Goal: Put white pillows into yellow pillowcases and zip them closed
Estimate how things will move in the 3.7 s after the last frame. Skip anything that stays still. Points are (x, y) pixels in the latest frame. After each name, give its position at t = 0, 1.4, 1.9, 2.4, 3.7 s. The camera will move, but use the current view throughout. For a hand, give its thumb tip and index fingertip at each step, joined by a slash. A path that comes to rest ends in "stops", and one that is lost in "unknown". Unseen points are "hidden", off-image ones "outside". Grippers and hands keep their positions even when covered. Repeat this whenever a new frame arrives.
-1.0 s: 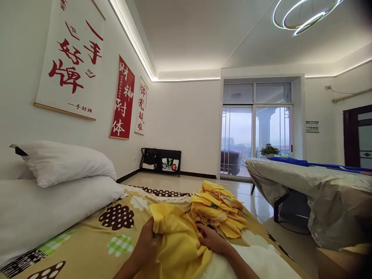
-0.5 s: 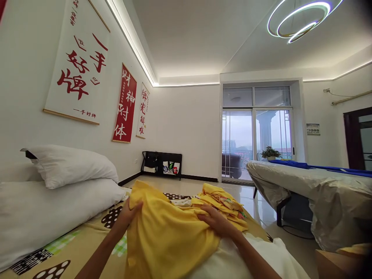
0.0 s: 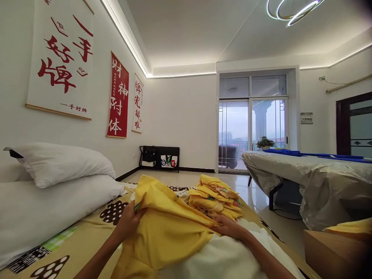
yellow pillowcase with carrot print: (163, 229) hidden (123, 275) outside (139, 232)
white pillow: (227, 260) hidden (203, 240) hidden (216, 258)

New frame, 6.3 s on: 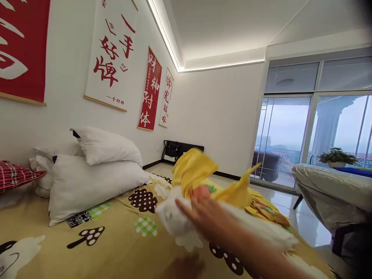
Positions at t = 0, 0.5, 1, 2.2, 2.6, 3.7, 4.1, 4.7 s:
yellow pillowcase with carrot print: (201, 178) (204, 234) (204, 240) (206, 269) (209, 234) (203, 221) (206, 205) (204, 221)
white pillow: (224, 223) outside outside outside outside outside (225, 234) (215, 245)
left hand: (196, 273)/(201, 248) outside/(184, 255) (160, 250)/(160, 261) outside (164, 216)/(169, 214) outside/(156, 262) (179, 207)/(181, 207) (203, 229)/(205, 234)
right hand: (198, 220)/(177, 204) outside/(214, 262) outside unknown

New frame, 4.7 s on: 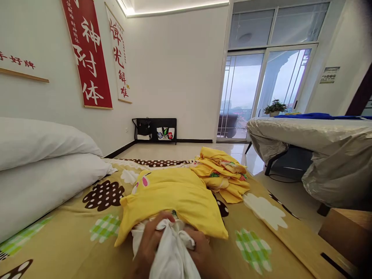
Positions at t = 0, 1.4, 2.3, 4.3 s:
white pillow: (170, 250) (167, 254) (158, 255) (165, 240)
right hand: (180, 240)/(187, 247) (173, 274)/(157, 238) (179, 250)/(167, 230) (180, 237)/(177, 215)

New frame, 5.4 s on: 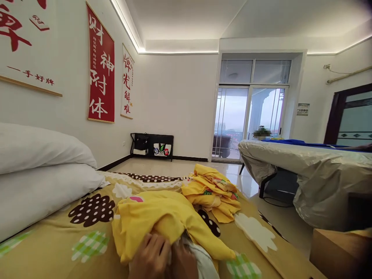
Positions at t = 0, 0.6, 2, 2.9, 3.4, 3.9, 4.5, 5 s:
yellow pillowcase with carrot print: (163, 217) (167, 219) (155, 241) (142, 225) (147, 256) (143, 261) (147, 251) (165, 258)
white pillow: (195, 256) outside (223, 277) outside outside outside outside outside
left hand: (163, 246)/(169, 251) (139, 267)/(145, 243) outside (139, 274)/outside outside (164, 240)/(161, 253) (104, 250)/(105, 238) (108, 248)/(111, 246)
right hand: (169, 252)/(168, 241) (190, 242)/(192, 248) outside/(172, 263) unknown

